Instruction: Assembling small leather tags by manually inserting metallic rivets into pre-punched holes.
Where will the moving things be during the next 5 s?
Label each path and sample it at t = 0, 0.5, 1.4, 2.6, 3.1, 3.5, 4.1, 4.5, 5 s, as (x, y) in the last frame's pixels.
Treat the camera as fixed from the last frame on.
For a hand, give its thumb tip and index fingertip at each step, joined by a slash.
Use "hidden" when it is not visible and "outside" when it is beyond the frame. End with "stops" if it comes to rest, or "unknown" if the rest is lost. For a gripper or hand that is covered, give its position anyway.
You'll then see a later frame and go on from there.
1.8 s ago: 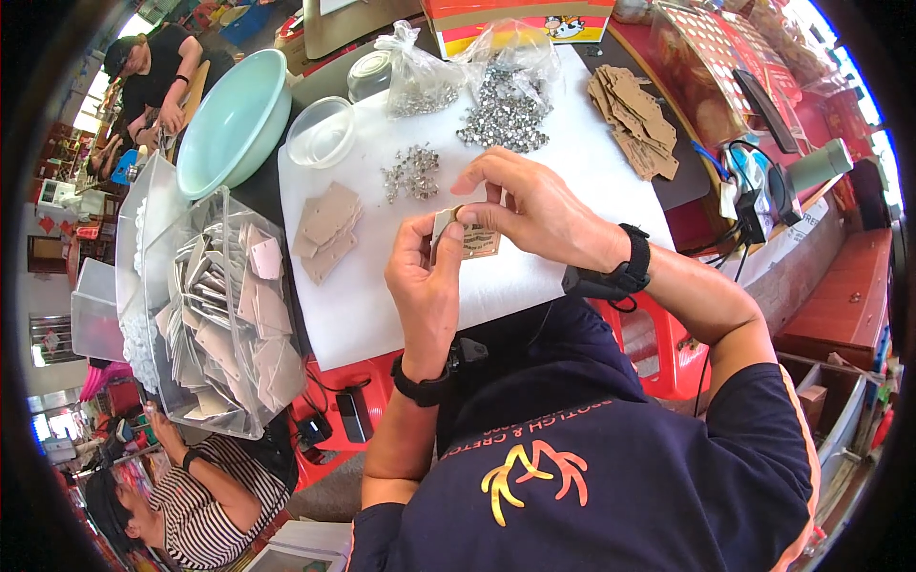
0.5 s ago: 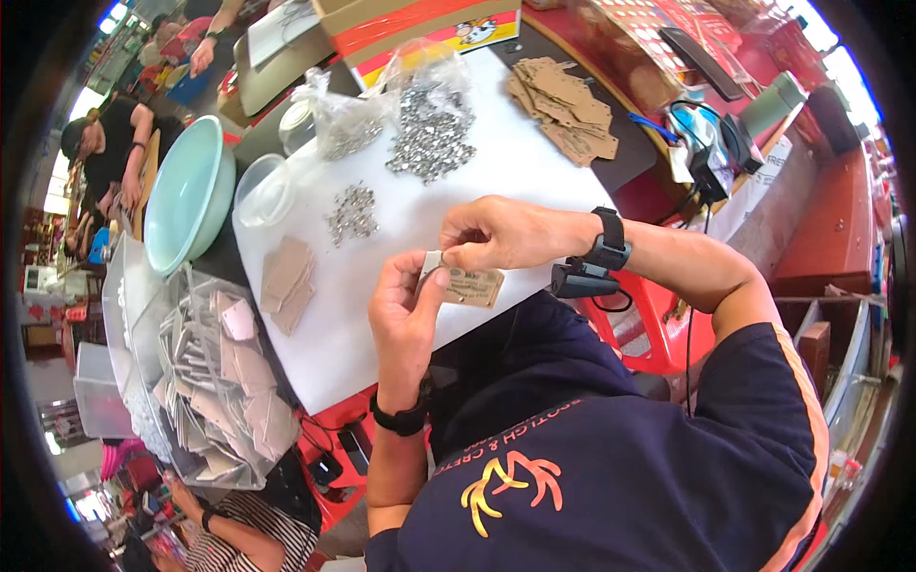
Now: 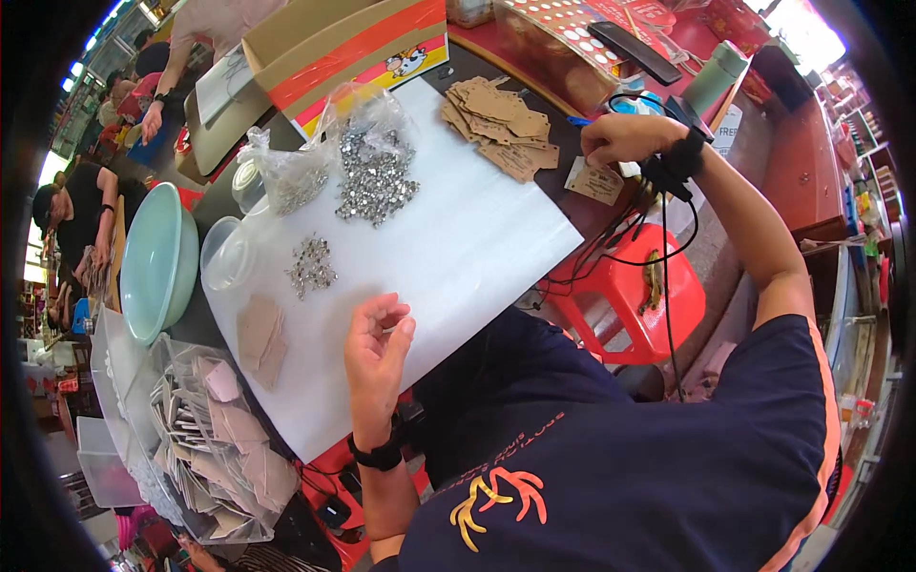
left hand: (408, 323)/(395, 298) (406, 321)/(395, 300) (394, 317)/(391, 302) (381, 311)/(381, 300) (413, 287)/(409, 274) (479, 222)/(476, 212) (499, 242)/(508, 216) (467, 229)/(484, 213) (462, 272)/(468, 240)
right hand: (592, 163)/(594, 159) (582, 149)/(585, 148) (591, 157)/(595, 146) (595, 209)/(590, 210) (576, 232)/(574, 235) (542, 251)/(540, 248) (530, 249)/(535, 251) (520, 260)/(520, 263) (514, 275)/(513, 278)

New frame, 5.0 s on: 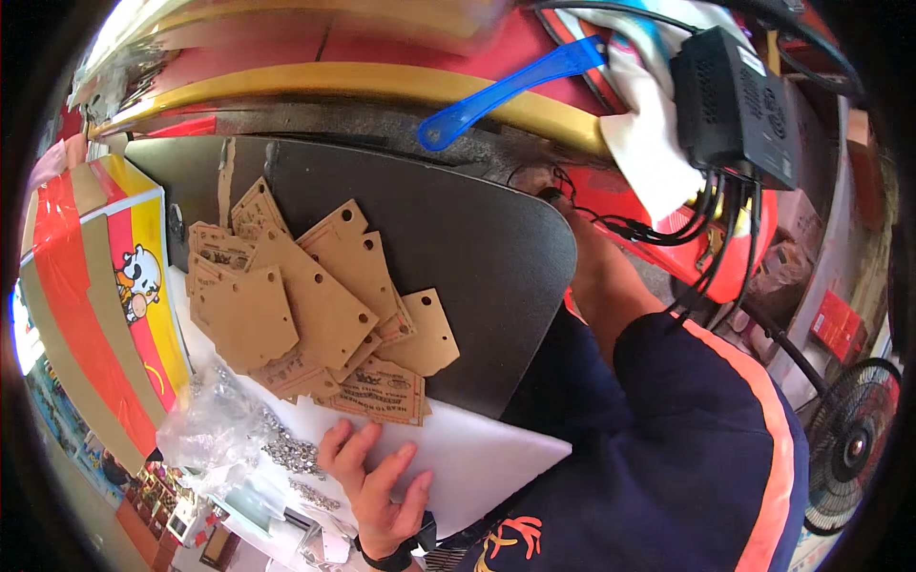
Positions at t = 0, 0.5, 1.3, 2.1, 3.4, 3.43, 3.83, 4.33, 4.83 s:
left hand: (425, 481)/(404, 453) (423, 478)/(397, 456) (418, 458)/(386, 429) (413, 457)/(381, 426) (414, 450)/(379, 419) (417, 446)/(384, 414) (414, 441)/(382, 408) (413, 447)/(385, 417) (408, 448)/(377, 421)
right hand: (506, 200)/(507, 200) (518, 232)/(519, 231) (505, 235)/(507, 227) (476, 249)/(474, 220) (514, 243)/(516, 241) (519, 239)/(521, 237) (521, 238)/(524, 238) (529, 234)/(530, 233) (517, 252)/(517, 248)

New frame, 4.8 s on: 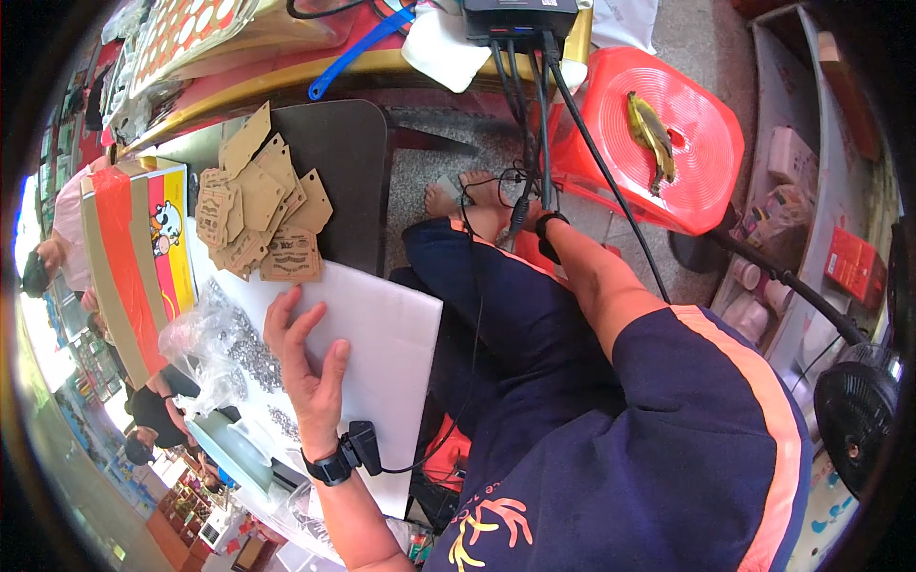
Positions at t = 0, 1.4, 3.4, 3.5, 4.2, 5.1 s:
left hand: (346, 341)/(320, 310) (360, 325)/(335, 292) (338, 340)/(317, 307) (339, 338)/(318, 305) stops
right hand: (518, 224)/(518, 221) (552, 209)/(555, 205) (525, 221)/(528, 225) (526, 220)/(529, 223) (527, 218)/(530, 221) (526, 227)/(531, 230)

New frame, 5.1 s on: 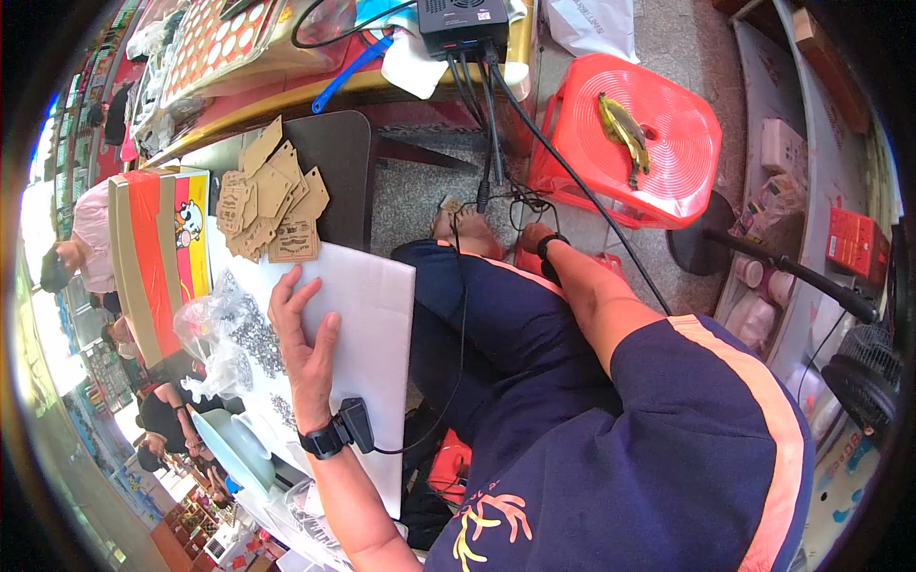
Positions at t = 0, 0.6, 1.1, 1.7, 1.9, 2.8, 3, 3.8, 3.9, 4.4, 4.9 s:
right hand: (520, 241)/(525, 244) (520, 240)/(525, 241) (522, 236)/(526, 239) (524, 239)/(528, 237) (524, 240)/(530, 237) (520, 245)/(525, 240) (531, 236)/(535, 234) (534, 237)/(542, 236) (536, 234)/(544, 235) (532, 250)/(535, 247) (527, 244)/(532, 243)

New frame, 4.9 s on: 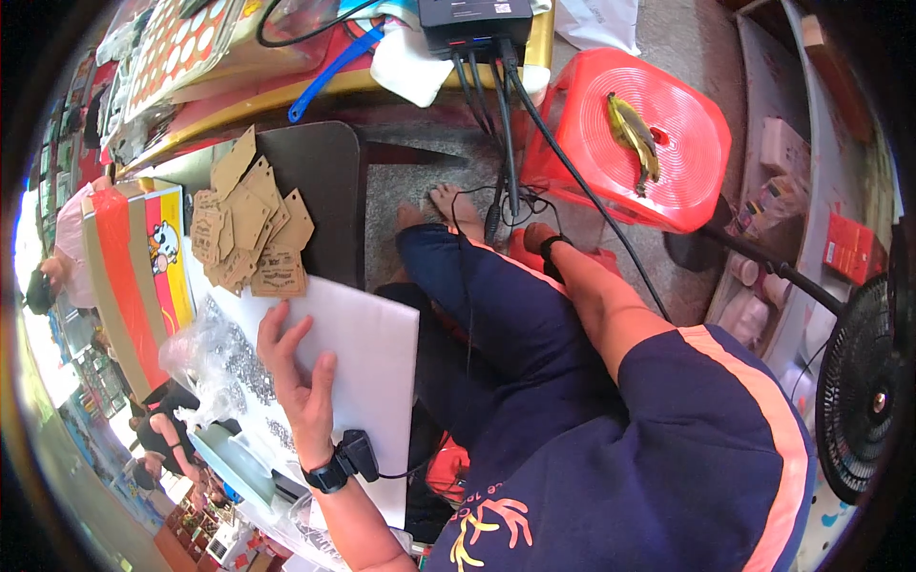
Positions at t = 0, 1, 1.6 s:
left hand: (332, 353)/(308, 324) (336, 467)/(315, 445) (313, 467)/(306, 449)
right hand: (522, 241)/(527, 239) (506, 213)/(506, 204) (507, 234)/(504, 237)

